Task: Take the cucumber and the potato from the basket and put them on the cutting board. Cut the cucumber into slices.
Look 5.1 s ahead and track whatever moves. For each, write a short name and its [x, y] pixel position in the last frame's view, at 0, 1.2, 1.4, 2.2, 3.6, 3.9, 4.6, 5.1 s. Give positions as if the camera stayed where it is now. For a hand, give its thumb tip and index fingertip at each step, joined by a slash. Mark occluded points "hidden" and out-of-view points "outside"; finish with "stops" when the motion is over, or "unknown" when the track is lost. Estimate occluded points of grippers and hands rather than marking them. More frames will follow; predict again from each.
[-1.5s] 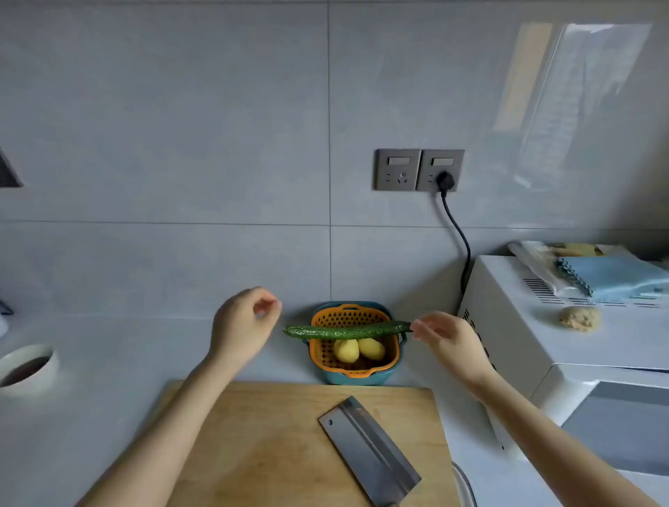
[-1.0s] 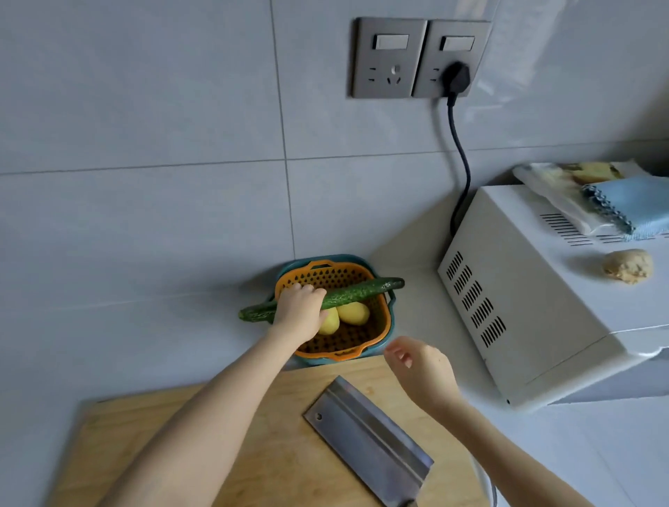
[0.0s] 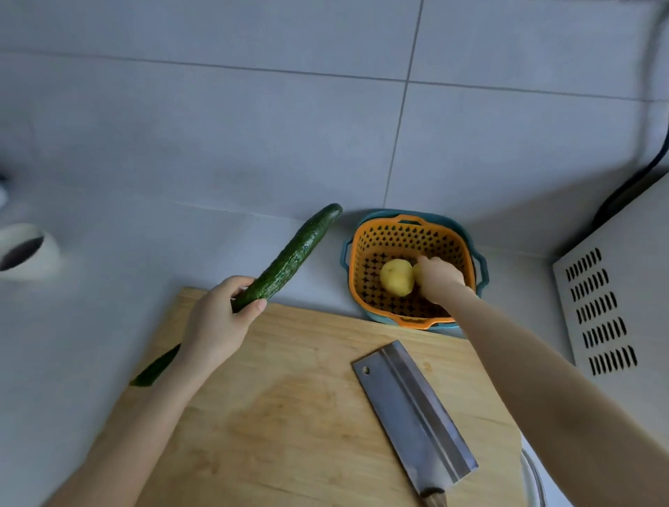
long green cucumber: [249, 298] [174, 321] [166, 340] [143, 394] hidden [341, 465] [320, 454] [316, 458]
oblong peeled potato: [421, 272] [243, 355] stops
rounder peeled potato: [397, 277] [400, 270] [403, 263] [194, 412] hidden [204, 408] stops
steel cleaver: [415, 417] [415, 417] [415, 417] [415, 417] [488, 425] [495, 430] [477, 428] [431, 438]
left hand: [261, 300]/[260, 284] [193, 319]/[192, 303] [186, 335]/[184, 319] [151, 400]/[152, 376] unknown
right hand: [426, 281]/[421, 266] [388, 284]/[406, 254] [391, 274]/[410, 248] [205, 432]/[192, 385] outside outside [536, 501]/outside outside

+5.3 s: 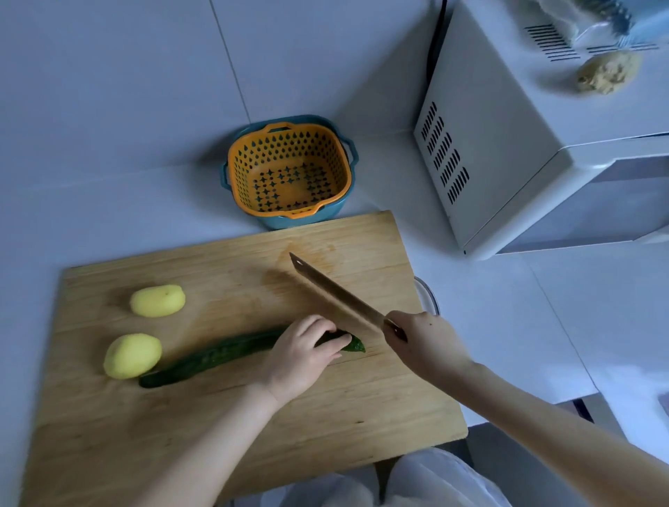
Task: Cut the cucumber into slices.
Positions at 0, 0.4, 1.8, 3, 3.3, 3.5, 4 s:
steel cleaver: [338, 294] [333, 325] [330, 326] [334, 331] [322, 323] [331, 329] [331, 326]
right hand: [389, 320]/[401, 335] [394, 355]/[407, 369] [395, 352]/[401, 368] [404, 360]/[411, 375] [386, 352]/[393, 363] [400, 357]/[406, 373] [396, 354]/[406, 371]

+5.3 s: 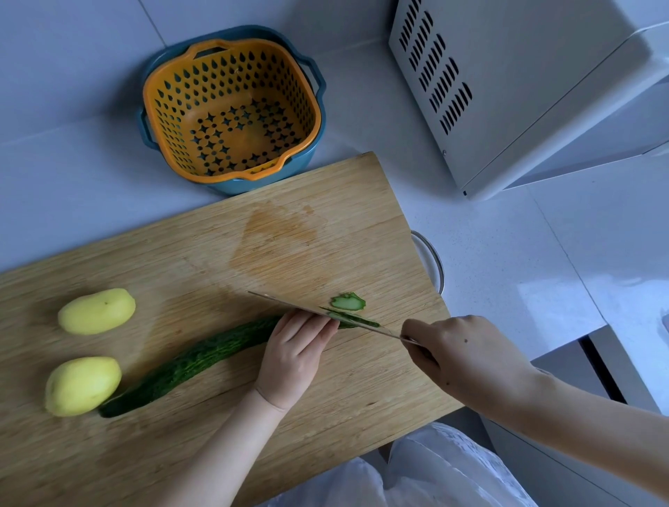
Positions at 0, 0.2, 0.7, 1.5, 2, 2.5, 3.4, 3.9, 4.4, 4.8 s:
steel cleaver: [322, 313] [313, 303] [322, 314] [319, 309] [311, 302] [321, 307] [319, 308] [319, 299] [309, 307] [309, 303]
left hand: [328, 322]/[331, 317] [326, 320]/[331, 317] [329, 320]/[331, 318] [323, 323]/[331, 316] [323, 322]/[331, 315] [322, 323]/[329, 314] [319, 319]/[325, 312] [315, 318]/[323, 316] [315, 318]/[322, 316] [304, 320]/[313, 315]
right hand: [412, 344]/[423, 355] [390, 333]/[401, 339] [415, 350]/[425, 360] [407, 341]/[417, 354] [383, 328]/[393, 335] [404, 352]/[417, 361] [403, 345]/[416, 356] [389, 328]/[401, 342] [388, 335]/[400, 346] [383, 331]/[391, 342]

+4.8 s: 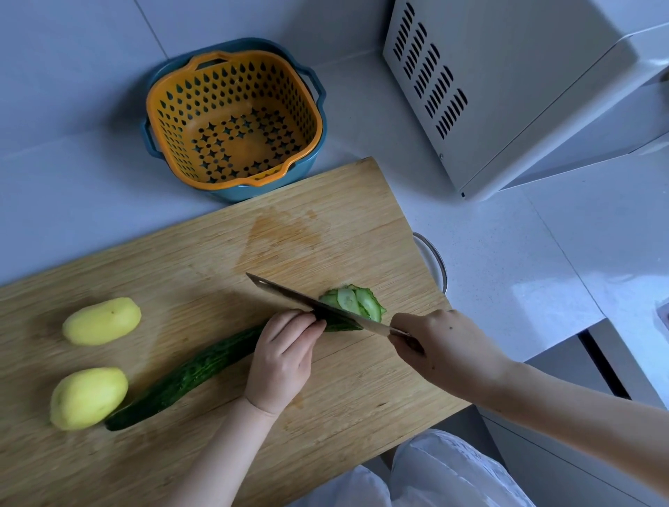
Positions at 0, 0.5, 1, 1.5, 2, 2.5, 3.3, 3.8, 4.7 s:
steel cleaver: [317, 305] [317, 312] [322, 309] [309, 304] [303, 306] [310, 310] [303, 311] [291, 307] [298, 300]
right hand: [392, 330]/[400, 341] [404, 346]/[415, 356] [408, 358]/[421, 360] [384, 330]/[394, 341] [382, 342]/[393, 348] [395, 344]/[407, 354] [388, 344]/[398, 353] [367, 333]/[378, 341] [371, 323]/[381, 336]

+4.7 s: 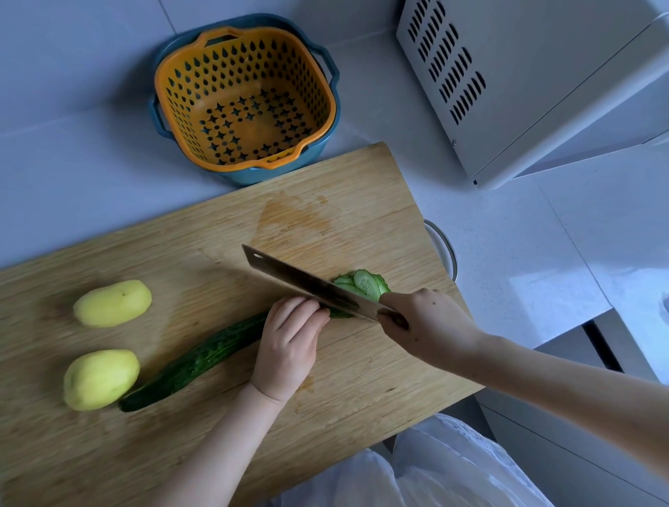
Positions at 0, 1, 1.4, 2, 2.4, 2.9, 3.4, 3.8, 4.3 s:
steel cleaver: [310, 285] [296, 294] [303, 287] [302, 303] [303, 299] [304, 297] [279, 286] [299, 296] [278, 288]
left hand: [320, 309]/[324, 309] [307, 312]/[313, 309] stops
right hand: [384, 309]/[394, 322] [373, 314]/[374, 324] [381, 311]/[359, 314] [387, 323]/[360, 317] [383, 320]/[351, 310] [383, 316]/[351, 308] [350, 312]/[343, 324] [370, 318]/[365, 316] [346, 308]/[353, 316]

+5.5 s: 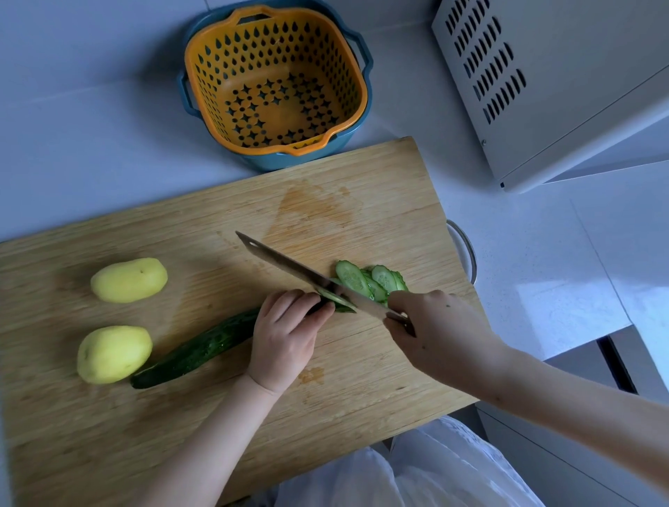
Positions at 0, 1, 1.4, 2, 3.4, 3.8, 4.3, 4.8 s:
long green cucumber: [231, 331] [230, 333] [229, 333] [229, 333] [227, 334] [227, 333] [228, 334] [245, 325]
steel cleaver: [310, 277] [309, 286] [311, 290] [303, 285] [299, 289] [271, 282] [293, 276] [318, 276]
left hand: [315, 300]/[324, 301] [318, 303]/[322, 305] [318, 303]/[322, 305] [313, 306]/[318, 307] [313, 305]/[317, 309] [313, 306]/[316, 306] [304, 308]/[304, 301] [328, 311]/[328, 306]
right hand: [386, 311]/[397, 324] [388, 310]/[357, 311] [393, 314]/[355, 303] [382, 314]/[361, 328] [377, 319]/[371, 322] [354, 307]/[348, 309] [351, 317]/[346, 310] [380, 311]/[391, 321]

